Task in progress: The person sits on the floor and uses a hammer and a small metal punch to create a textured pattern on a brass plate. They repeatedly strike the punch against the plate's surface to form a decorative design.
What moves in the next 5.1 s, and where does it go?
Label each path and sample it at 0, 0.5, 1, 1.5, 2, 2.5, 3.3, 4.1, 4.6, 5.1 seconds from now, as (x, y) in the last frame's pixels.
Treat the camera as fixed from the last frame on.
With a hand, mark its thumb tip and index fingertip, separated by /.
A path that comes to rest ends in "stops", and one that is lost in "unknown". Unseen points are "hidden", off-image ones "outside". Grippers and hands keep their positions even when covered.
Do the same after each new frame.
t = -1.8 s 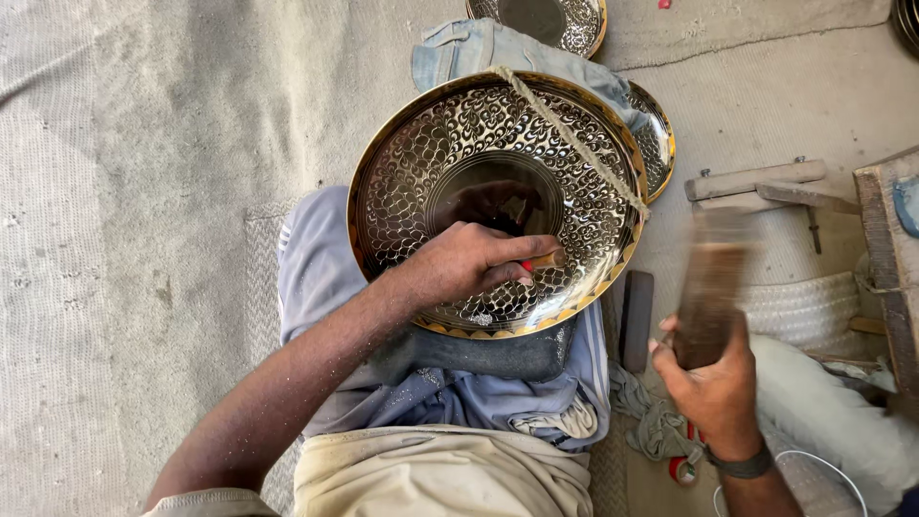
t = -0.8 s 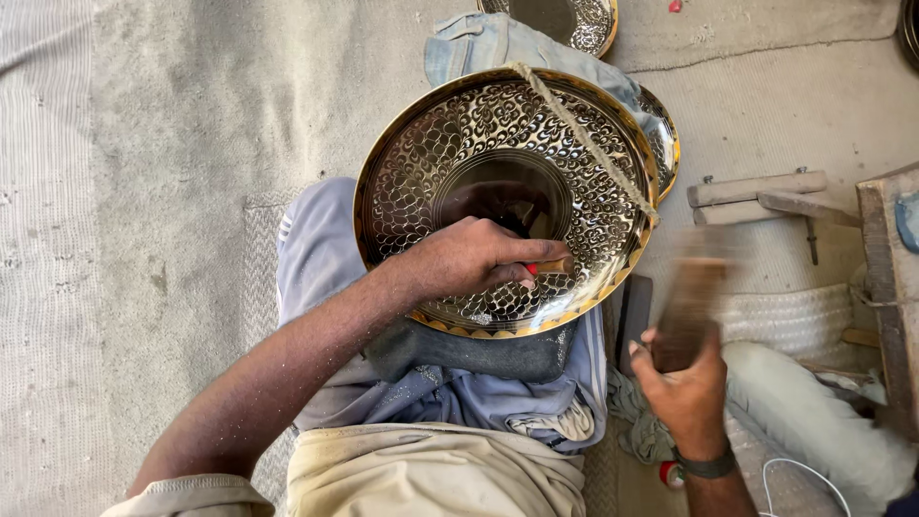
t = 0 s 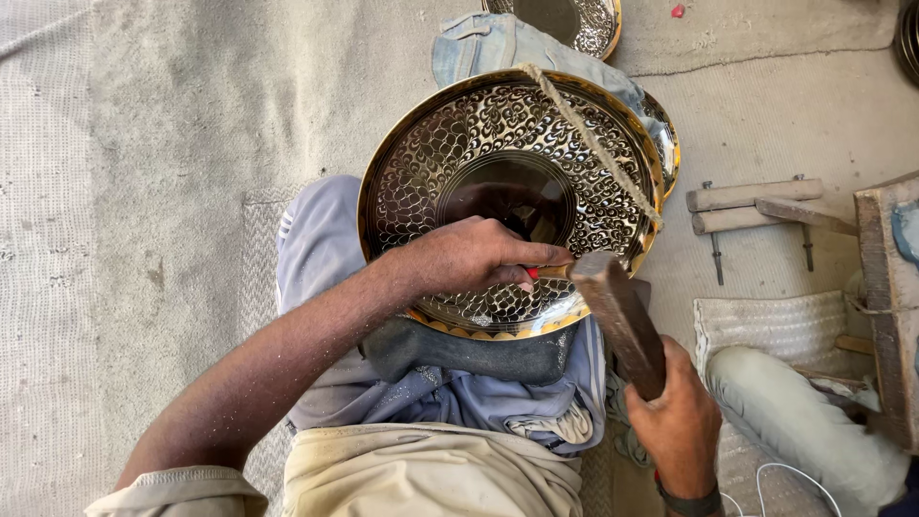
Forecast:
wooden bar mallet: (626, 333) (664, 329) (607, 349) (683, 366) (668, 374) (614, 362) (629, 359) (615, 322) (622, 265) (650, 261)
small punch with red band: (541, 271) (539, 277) (535, 298) (538, 297) (539, 297) (537, 305) (534, 301) (492, 259) stops
left hand: (532, 292)/(572, 256) (532, 298)/(572, 262) (525, 311)/(571, 291) (525, 312)/(572, 292) (524, 312)/(572, 293) (525, 314)/(575, 296) (520, 311)/(572, 296) (492, 281)/(496, 243) stops
right hand: (625, 379)/(663, 335) (614, 374)/(650, 345) (609, 382)/(643, 357) (613, 387)/(640, 368) (615, 389)/(644, 374) (612, 396)/(644, 371) (609, 397)/(643, 372) (617, 369)/(646, 319) (634, 314)/(647, 262) (643, 324)/(661, 258)

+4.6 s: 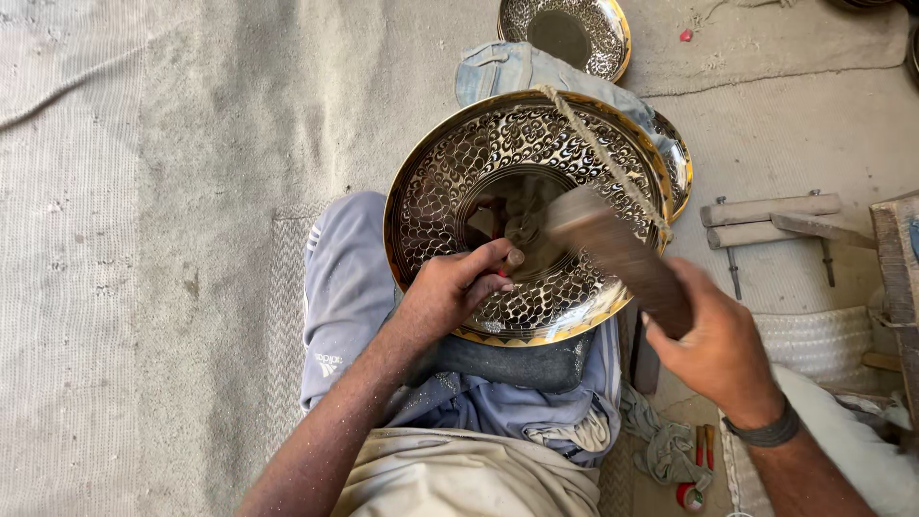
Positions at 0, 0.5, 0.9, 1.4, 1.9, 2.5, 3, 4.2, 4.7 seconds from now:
wooden bar mallet: (635, 273) (662, 269) (659, 280) (631, 297) (630, 313) (631, 313) (669, 354) (643, 351) (679, 359)
small punch with red band: (507, 264) (506, 264) (507, 266) (508, 268) (507, 270) (508, 270) (531, 287) (536, 300) (538, 304)
left hand: (508, 283)/(509, 244) (507, 283)/(510, 246) (507, 285)/(512, 247) (506, 284)/(513, 247) (504, 285)/(514, 245) (501, 286)/(516, 248) (523, 304)/(546, 270) (526, 319)/(563, 289) (530, 318)/(568, 290)
right hand: (646, 321)/(659, 270) (655, 331)/(673, 266) (656, 340)/(676, 277) (652, 344)/(669, 285) (652, 350)/(670, 288) (647, 352)/(666, 289) (594, 394)/(631, 369) (633, 385)/(659, 354) (634, 388)/(666, 355)

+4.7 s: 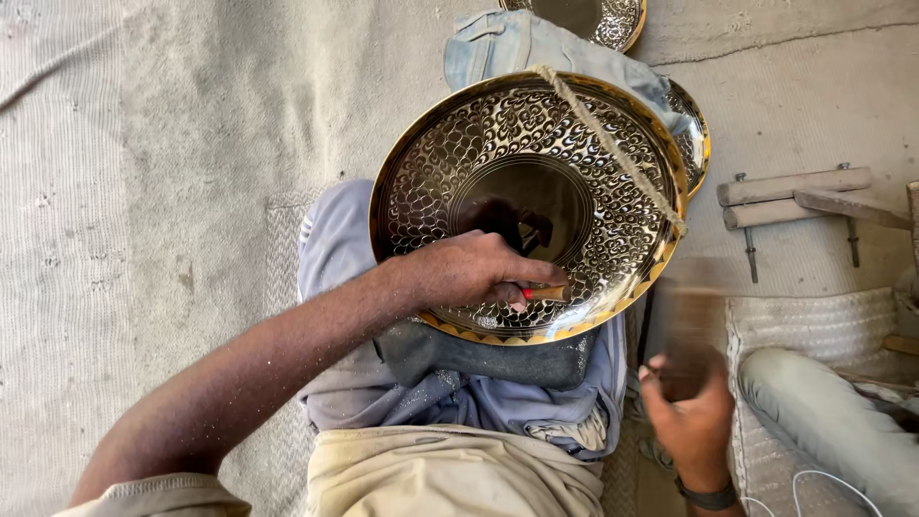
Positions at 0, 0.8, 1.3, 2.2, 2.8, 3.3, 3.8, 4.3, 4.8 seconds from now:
wooden bar mallet: (691, 345) (688, 354) (606, 296) (635, 294) (664, 250) (628, 273) (631, 287) (594, 262) (605, 289)
small punch with red band: (537, 293) (501, 238) (483, 271) (480, 275) (481, 270) (472, 276) (471, 283) (474, 275) (474, 283)
left hand: (528, 307)/(569, 277) (510, 260)/(512, 227) (490, 292)/(486, 257) (487, 288)/(483, 251) (486, 291)/(483, 252) (477, 294)/(468, 260) stops
right hand: (642, 374)/(677, 341) (623, 387)/(659, 360) (631, 334)/(643, 269) (645, 310)/(647, 244) (645, 316)/(656, 241) (655, 312)/(659, 239) (634, 307)/(628, 238) (640, 311)/(628, 232) (644, 325)/(630, 248)

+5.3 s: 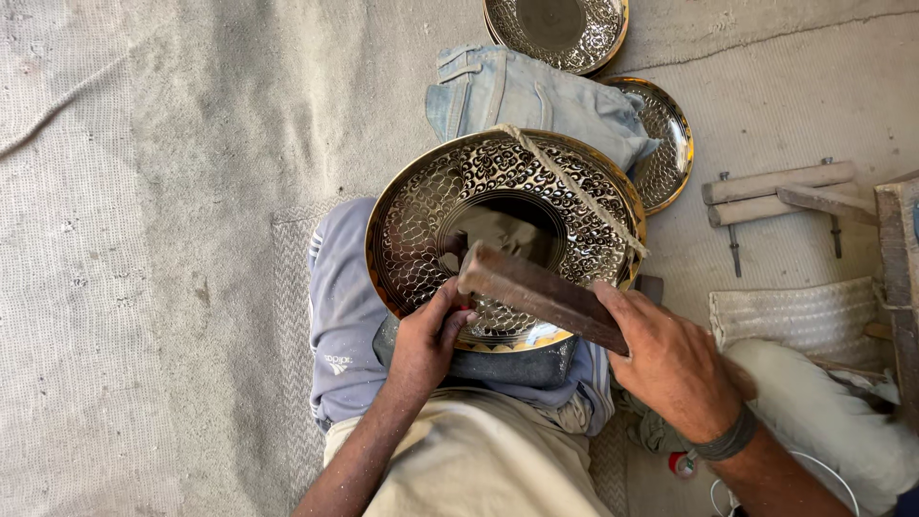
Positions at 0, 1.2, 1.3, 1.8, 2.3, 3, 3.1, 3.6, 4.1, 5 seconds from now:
wooden bar mallet: (582, 312) (619, 296) (597, 308) (601, 267) (582, 312) (547, 242) (580, 288) (578, 287) (573, 285) (554, 225)
small punch with red band: (462, 302) (450, 302) (460, 295) (475, 298) (473, 299) (445, 297) (444, 302) (442, 302) (441, 302) (446, 294)
left hand: (470, 316)/(463, 277) (464, 321)/(451, 295) (471, 313)/(455, 277) (484, 316)/(474, 278) (480, 313)/(472, 277) (459, 311)/(436, 283) (460, 309)/(441, 286) (459, 309)/(436, 276) (457, 309)/(436, 279) (462, 310)/(441, 283)
right hand: (618, 346)/(599, 276) (582, 363)/(616, 320) (572, 371)/(611, 301) (611, 326)/(625, 248) (622, 360)/(591, 274) (566, 319)/(544, 232) (587, 310)/(534, 240) (596, 292)/(528, 244) (592, 292)/(531, 241) (573, 296)/(552, 213)

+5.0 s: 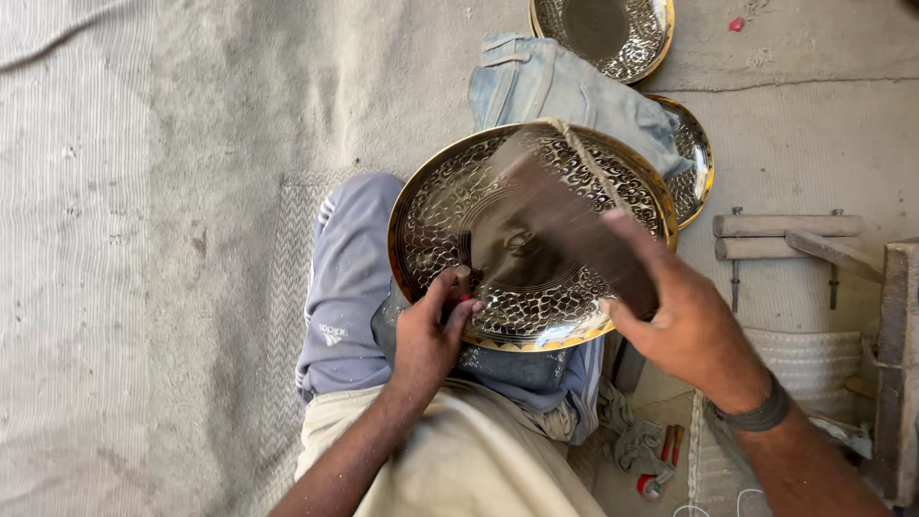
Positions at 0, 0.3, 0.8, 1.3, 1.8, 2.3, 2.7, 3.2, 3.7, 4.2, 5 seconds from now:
wooden bar mallet: (596, 237) (615, 228) (593, 256) (617, 311) (615, 316) (606, 303) (613, 318) (601, 312) (575, 290) (603, 276) (575, 295)
left hand: (476, 306)/(459, 275) (475, 307)/(460, 275) (478, 307)/(464, 273) (475, 309)/(467, 271) (473, 308)/(465, 271) (477, 308)/(466, 275) (475, 307)/(465, 271) (472, 302)/(468, 270) (463, 299)/(460, 266) (467, 296)/(457, 261) (466, 292)/(462, 252)
right hand: (600, 310)/(600, 225) (606, 308)/(608, 226) (611, 320)/(601, 237) (611, 340)/(590, 248) (616, 342)/(590, 252) (613, 326)/(607, 243) (611, 338)/(597, 259) (613, 342)/(600, 263) (593, 347)/(608, 261) (609, 336)/(631, 253) (596, 335)/(594, 263)

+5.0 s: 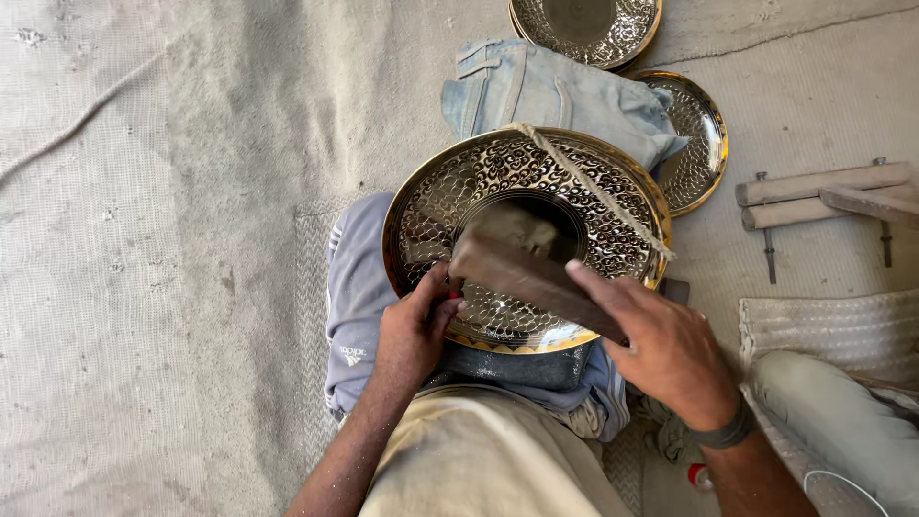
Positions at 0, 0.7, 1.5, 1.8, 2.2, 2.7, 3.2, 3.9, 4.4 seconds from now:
wooden bar mallet: (567, 296) (577, 316) (554, 288) (566, 301) (593, 309) (555, 280) (566, 286) (563, 268) (555, 276)
right hand: (595, 335)/(581, 262) (603, 346)/(570, 268) (582, 324)/(575, 249) (596, 331)/(559, 259) (601, 320)/(562, 260) (594, 333)/(571, 255) (584, 328)/(574, 241) (592, 321)/(586, 238) (593, 323)/(573, 249)

